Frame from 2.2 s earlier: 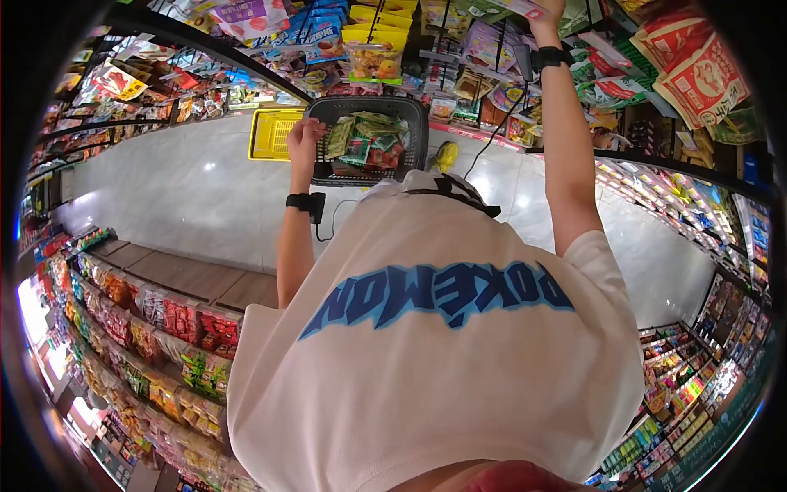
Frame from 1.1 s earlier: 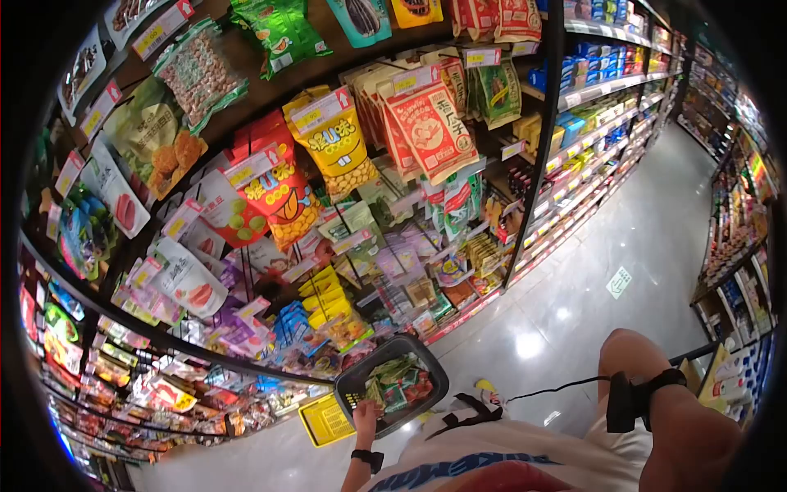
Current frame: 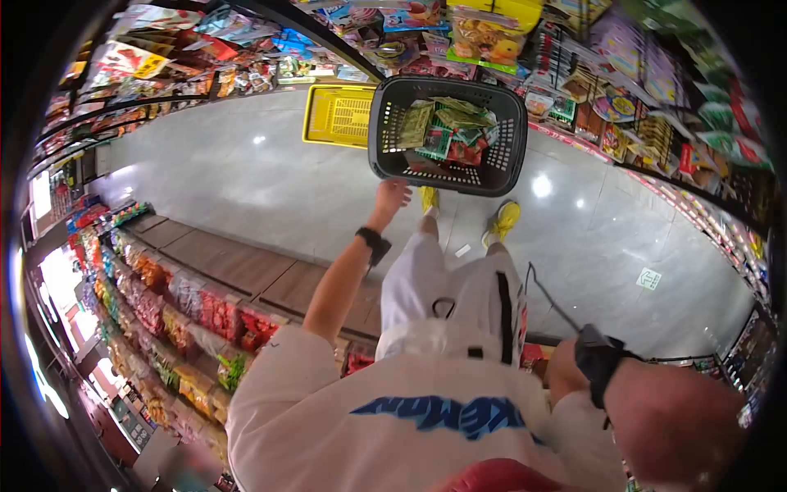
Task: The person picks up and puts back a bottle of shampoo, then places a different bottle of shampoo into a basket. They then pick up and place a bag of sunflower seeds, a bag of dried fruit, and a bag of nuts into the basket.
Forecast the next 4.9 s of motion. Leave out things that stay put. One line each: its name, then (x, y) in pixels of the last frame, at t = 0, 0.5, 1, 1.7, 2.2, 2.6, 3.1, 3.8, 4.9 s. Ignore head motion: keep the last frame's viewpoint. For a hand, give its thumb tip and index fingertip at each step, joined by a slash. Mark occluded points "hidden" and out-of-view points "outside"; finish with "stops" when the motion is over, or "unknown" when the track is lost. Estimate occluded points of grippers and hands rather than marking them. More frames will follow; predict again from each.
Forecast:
green and tan paper bag of sunflower seeds: (416, 124) (416, 123) (402, 126) (427, 152) (533, 263) (582, 334) (556, 333) (523, 301) (425, 182)
small bright green and white pouch: hidden (437, 140) (420, 144) (480, 133) stops
left hand: (404, 182)/(409, 185) (429, 140)/(415, 126) (387, 151)/(393, 142) (414, 188)/(408, 177) (487, 327)/(515, 312) (529, 437)/(540, 389) (528, 454)/(546, 428) (480, 450)/(499, 424) (409, 316)/(419, 289)

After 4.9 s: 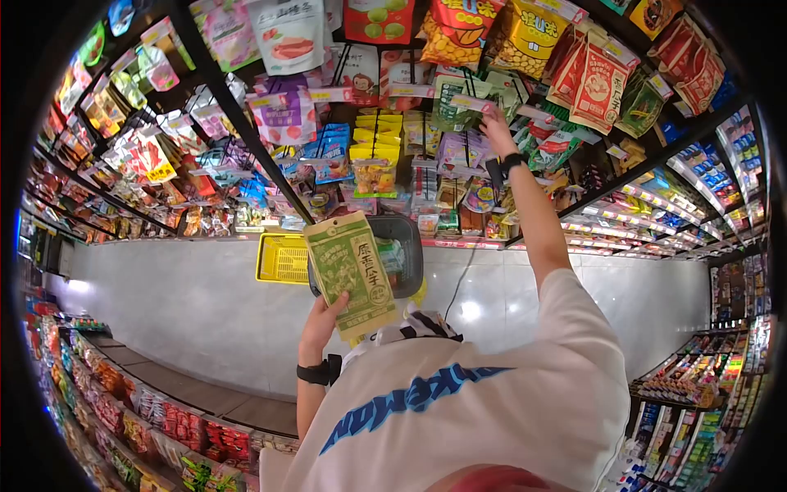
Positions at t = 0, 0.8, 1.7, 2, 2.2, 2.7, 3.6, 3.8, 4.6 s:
green and tan paper bag of sunflower seeds: (350, 273) (369, 238) (377, 241) (358, 249) stops
pale green sunflower seed pouch: (459, 103) (490, 188) (501, 160) (522, 137) (514, 137) (509, 130) (502, 107) stops
left hand: (346, 295)/(350, 288) (380, 245)/(391, 231) (394, 221)/(394, 219) (392, 214)/(383, 212) (470, 155)/(469, 154) (493, 127)/(491, 125) (377, 194)/(372, 184) (337, 227)/(335, 227) (291, 289)/(297, 289)
right hand: (483, 114)/(492, 105) (489, 149)/(474, 148) (519, 164)/(517, 164) (538, 137)/(533, 136) (534, 139)/(530, 138) (526, 133)/(525, 132) (497, 173)/(499, 168) (470, 205)/(469, 201) (376, 282)/(374, 276)

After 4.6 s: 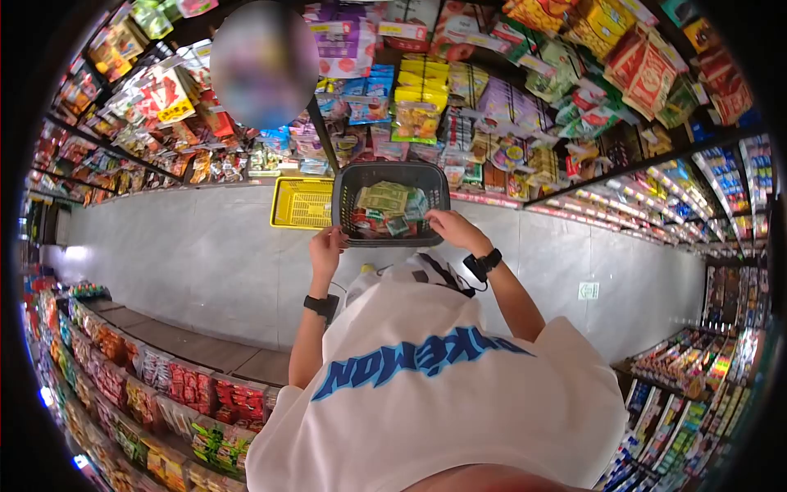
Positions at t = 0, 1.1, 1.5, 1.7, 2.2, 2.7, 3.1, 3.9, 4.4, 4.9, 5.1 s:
green-striped clear bag of seeds: (396, 225) (396, 225) (396, 225) (396, 225) (396, 225) (396, 222) (397, 218) (406, 181) (497, 167) (535, 90) (537, 74)
left hand: (336, 228)/(342, 228) (330, 234)/(334, 232) (332, 235)/(335, 234) (334, 243)/(337, 241) (357, 249)/(352, 235) (374, 236)/(368, 228) (375, 237)/(367, 234) (382, 192)/(387, 192) (464, 196)/(463, 197) (493, 110)/(493, 109) (514, 74)/(508, 72)
right hand: (433, 223)/(429, 217) (447, 234)/(447, 228) (451, 242)/(452, 235) (449, 247)/(452, 245) (428, 218)/(432, 221) (407, 229)/(406, 227) (402, 213)/(408, 215) (441, 172)/(456, 150) (513, 178)/(511, 167) (545, 97)/(548, 93) (547, 83)/(546, 80)

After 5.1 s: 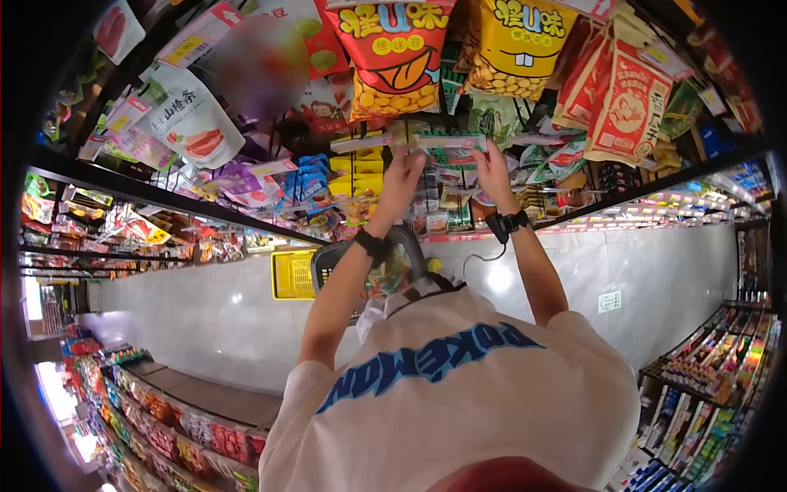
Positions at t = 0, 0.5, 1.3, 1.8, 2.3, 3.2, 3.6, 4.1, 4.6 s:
green-striped clear bag of seeds: (450, 153) (446, 161) (456, 161) (460, 171) (446, 155) (442, 146) (434, 113) (443, 106) (443, 106)
left hand: (420, 162)/(414, 159) (423, 139)/(426, 145) (422, 151)/(423, 145) (442, 167)/(436, 159) (425, 141)/(425, 143) (430, 121)/(420, 140) (416, 100)/(404, 102) (356, 261)/(355, 256) (332, 332)/(334, 330)
right hand: (475, 150)/(478, 141) (468, 152)/(466, 145) (477, 154)/(478, 145) (483, 165)/(492, 148) (475, 149)/(475, 145) (470, 142)/(471, 140) (464, 119)/(471, 118) (449, 291)/(452, 285) (423, 365)/(425, 359)

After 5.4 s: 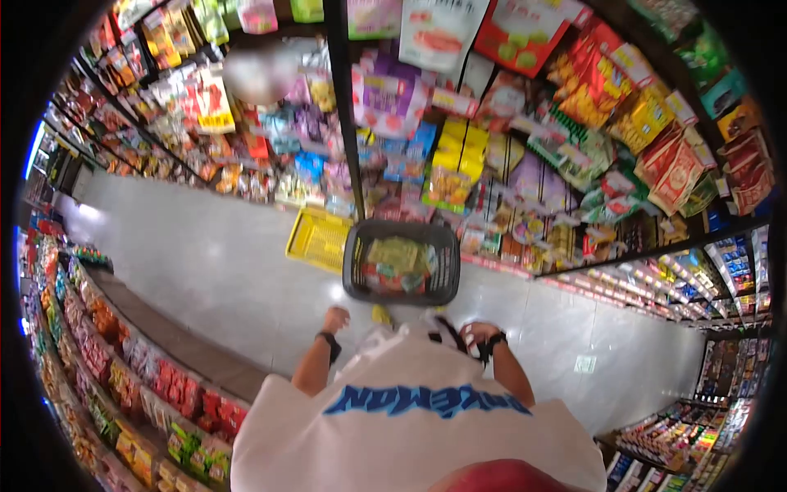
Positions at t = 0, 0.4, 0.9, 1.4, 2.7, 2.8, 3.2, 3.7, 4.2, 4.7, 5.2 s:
left hand: (346, 313)/(350, 315) (356, 301)/(356, 301) (356, 308)/(356, 309) (361, 300)/(362, 304) (372, 300)/(373, 305) (371, 301)/(372, 305) (361, 310)/(362, 311) (362, 316)/(362, 318) (362, 315)/(363, 317) (366, 319)/(366, 321) (364, 325)/(363, 325)

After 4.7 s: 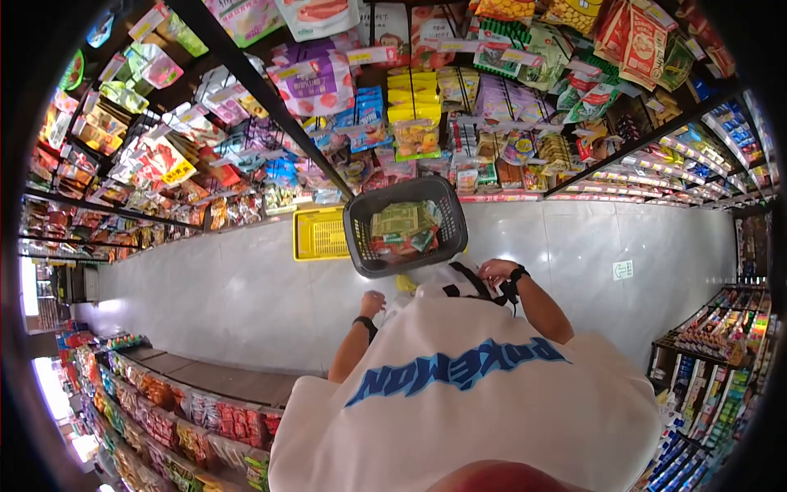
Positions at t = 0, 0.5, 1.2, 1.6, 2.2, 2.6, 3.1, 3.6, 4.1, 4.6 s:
red and white snack pouch: hidden hidden hidden hidden (396, 249) (388, 251) (400, 222) (486, 266) (546, 265) (558, 239)
left hand: (383, 294)/(384, 296) (384, 300)/(383, 300) (389, 276)/(390, 277) (384, 270)/(384, 272) (412, 272)/(403, 254) (393, 264)/(389, 257) (408, 258)/(389, 235) (467, 263)/(461, 253) (516, 260)/(510, 258) (535, 213)/(529, 217)
right hand: (477, 275)/(482, 279) (482, 284)/(478, 284) (479, 287)/(476, 283) (490, 288)/(487, 283) (431, 245)/(430, 244) (404, 264)/(400, 258) (427, 241)/(422, 242) (498, 252)/(498, 252) (546, 255)/(543, 252) (568, 224)/(558, 219)

